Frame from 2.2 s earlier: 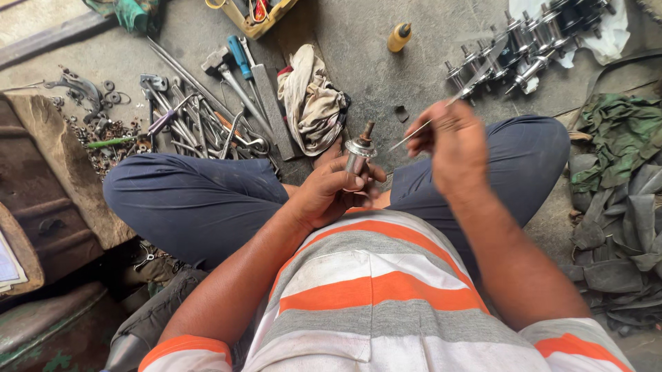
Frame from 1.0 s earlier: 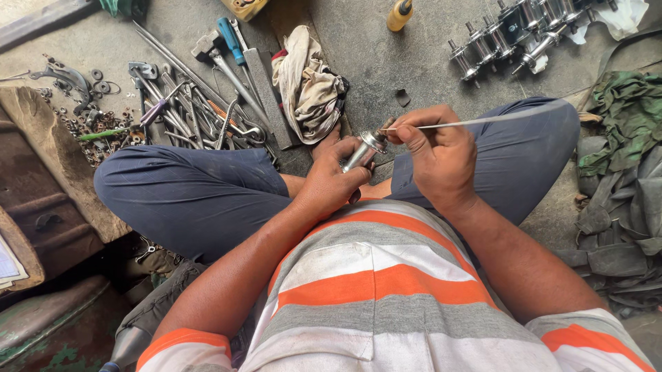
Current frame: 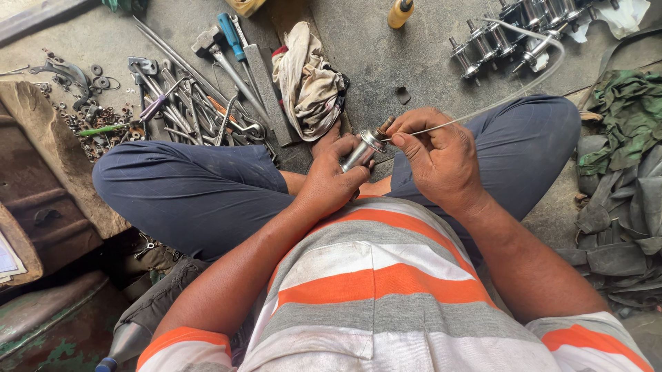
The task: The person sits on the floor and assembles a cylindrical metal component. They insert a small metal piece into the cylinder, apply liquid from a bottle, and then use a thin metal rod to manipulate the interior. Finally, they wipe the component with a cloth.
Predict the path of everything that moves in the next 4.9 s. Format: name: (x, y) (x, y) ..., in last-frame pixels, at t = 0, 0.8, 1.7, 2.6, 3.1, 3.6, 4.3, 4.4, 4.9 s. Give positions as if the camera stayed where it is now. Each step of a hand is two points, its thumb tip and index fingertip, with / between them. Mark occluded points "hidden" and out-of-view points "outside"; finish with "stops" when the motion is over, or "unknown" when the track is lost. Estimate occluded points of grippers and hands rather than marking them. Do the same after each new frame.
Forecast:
chrome bicycle wheel hub: (362, 151) (362, 165) (362, 166) (365, 165) (363, 160) (364, 166) (365, 160) stops
thin bent metal rod: (486, 109) (450, 79) (455, 92) (477, 87) (490, 108) (504, 153) (500, 120) (506, 122) (506, 122)
left hand: (368, 170)/(370, 154) (359, 183)/(368, 162) (354, 179)/(364, 155) (361, 169)/(365, 144) (360, 157)/(356, 139) (356, 172)/(361, 144) (357, 165)/(361, 140) stops
right hand: (393, 138)/(397, 134) (386, 141)/(392, 140) (392, 150)/(396, 150) (400, 139)/(403, 143) (397, 153)/(403, 151) (395, 171)/(406, 164) (407, 151)/(413, 150) (402, 152)/(410, 151) (408, 146)/(413, 145)

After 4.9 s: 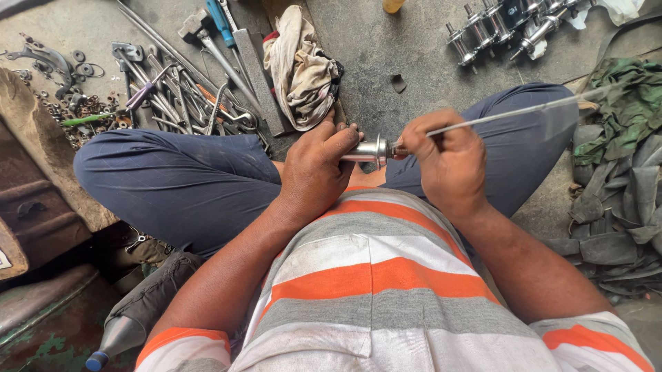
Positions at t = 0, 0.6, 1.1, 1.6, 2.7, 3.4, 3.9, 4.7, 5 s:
thin bent metal rod: (512, 113) (506, 103) (506, 107) (511, 106) (496, 112) (511, 150) (520, 128) (508, 114) (499, 109)
left hand: (354, 153)/(358, 133) (357, 145)/(355, 129) (359, 140)/(351, 129) (353, 140)/(351, 132) (353, 153)/(345, 110) (358, 138)/(342, 128) (354, 131)/(338, 129) (357, 133)/(337, 129) (351, 137)/(336, 127)
right hand: (409, 138)/(414, 136) (409, 129)/(412, 132) (406, 130)/(411, 133) (404, 132)/(409, 135) (396, 137)/(404, 140) (399, 154)/(408, 150) (408, 141)/(415, 141) (401, 135)/(405, 133) (398, 134)/(404, 134)

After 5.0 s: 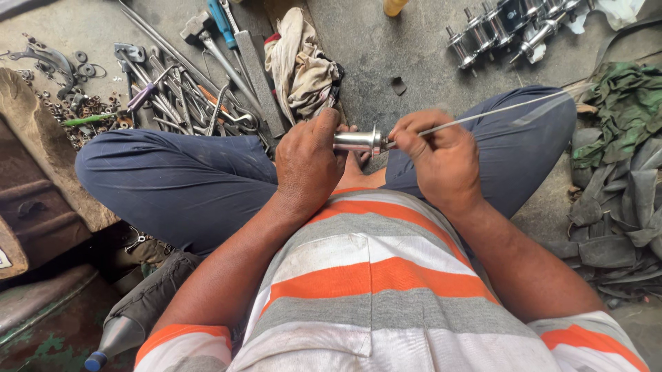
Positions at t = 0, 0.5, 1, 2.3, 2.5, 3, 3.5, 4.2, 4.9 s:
chrome bicycle wheel hub: (357, 142) (356, 146) (353, 148) (262, 113) (266, 108) (290, 113) (301, 119) (297, 113) (307, 116)
thin bent metal rod: (496, 111) (486, 99) (493, 99) hidden hidden hidden hidden hidden hidden
stained cream rag with black and red trim: (303, 68) (303, 68) (303, 68) (304, 83) (305, 60) (319, 60) (313, 55) stops
left hand: (350, 138)/(336, 128) (351, 126)/(336, 121) (348, 126)/(336, 122) (276, 118)/(264, 118) (280, 115)/(267, 114) (282, 126)/(275, 115) (289, 127)/(284, 117) (285, 122)/(279, 113) (309, 127)/(297, 121)
right hand: (397, 136)/(402, 135) (401, 126)/(402, 131) (403, 124)/(404, 130) (286, 50)/(285, 37) (309, 2)/(331, 10) (361, 75)/(356, 49) (324, 122)/(322, 104) (357, 91)/(363, 88) (327, 103)/(332, 107)

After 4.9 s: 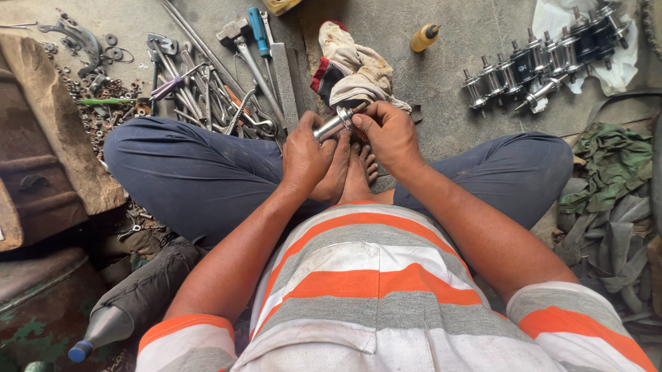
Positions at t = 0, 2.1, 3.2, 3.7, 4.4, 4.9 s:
chrome bicycle wheel hub: (333, 126) (323, 120) (330, 124) (343, 144) (358, 154) (350, 156)
stained cream rag with black and red trim: (354, 72) (354, 72) (369, 78) (357, 92) (380, 127) (379, 124)
left hand: (333, 137)/(322, 129) (328, 130)/(317, 124) (321, 135)/(316, 120) (332, 154)/(334, 133) (343, 145)/(344, 136) (340, 150)/(340, 142)
right hand: (356, 117)/(359, 122) outside (418, 74)/(418, 68) (370, 151)/(362, 128) (379, 157)/(380, 152) (370, 169)/(380, 159)

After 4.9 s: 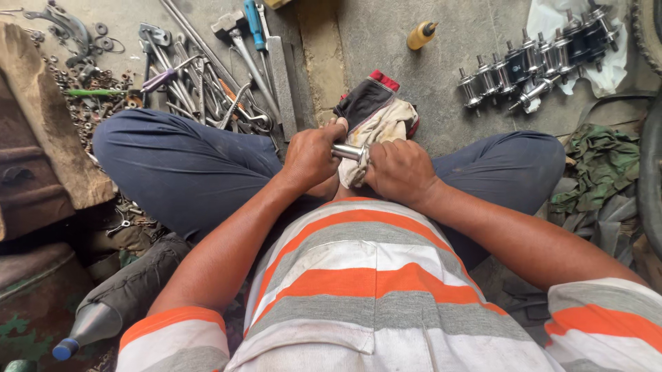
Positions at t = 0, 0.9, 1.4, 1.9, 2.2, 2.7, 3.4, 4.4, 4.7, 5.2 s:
chrome bicycle wheel hub: (349, 152) (352, 143) (354, 144) (353, 147) (356, 146) (359, 144) (357, 145) (345, 128) (347, 132) (347, 134)
stained cream rag with black and red trim: (379, 120) (376, 121) (376, 121) (376, 121) (376, 121) (376, 121) (376, 121) (382, 103) (379, 109) (379, 113)
left hand: (339, 146)/(339, 138) (340, 142)/(341, 133) (343, 142)/(340, 134) (344, 145)/(343, 136) (343, 145)/(344, 135) (345, 141)/(345, 133) (342, 143)/(344, 131) (352, 155)/(354, 140) (352, 157)/(354, 138) (347, 149)/(346, 137)
right hand: (368, 166)/(379, 156) (394, 140)/(393, 132) (382, 145)/(381, 134) (381, 151)/(381, 144) (382, 151)/(380, 146) (379, 152)/(376, 151) (382, 141)/(377, 144) (367, 135)/(373, 126) (368, 139)/(372, 130) (367, 142)/(372, 132)

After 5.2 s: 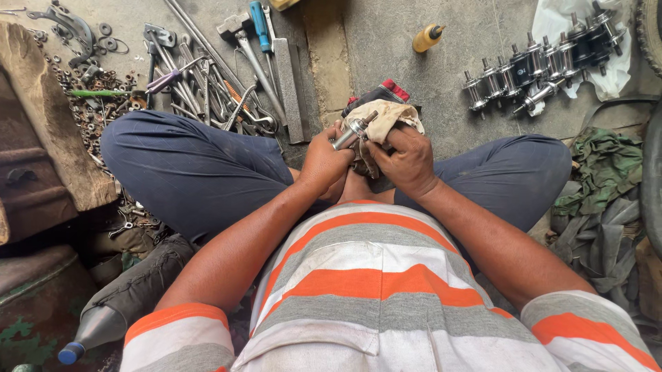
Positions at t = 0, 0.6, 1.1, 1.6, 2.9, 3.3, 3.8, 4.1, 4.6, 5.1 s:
chrome bicycle wheel hub: (350, 135) (350, 137) (345, 151) (360, 156) (341, 131) (334, 144) (339, 127) (351, 132) (350, 137) (346, 133)
stained cream rag with black and red trim: (383, 116) (379, 127) (383, 125) (382, 135) (406, 123) (385, 125) (387, 142) (383, 117) (379, 123) (373, 128)
left hand: (349, 150)/(348, 139) (343, 127)/(335, 130) (346, 150)/(348, 130) (344, 145)/(348, 140) (335, 132)/(330, 127) (342, 147)/(341, 133) (340, 131)/(335, 124) (355, 159)/(355, 141) (358, 159)/(353, 137) (335, 141)/(330, 132)
right hand: (370, 144)/(375, 133) (391, 122)/(386, 118) (382, 155)/(376, 129) (382, 153)/(381, 163) (441, 104)/(436, 98) (381, 159)/(376, 146) (420, 117)/(395, 115) (389, 120)/(383, 112) (371, 137)/(374, 129) (368, 139)/(372, 134)

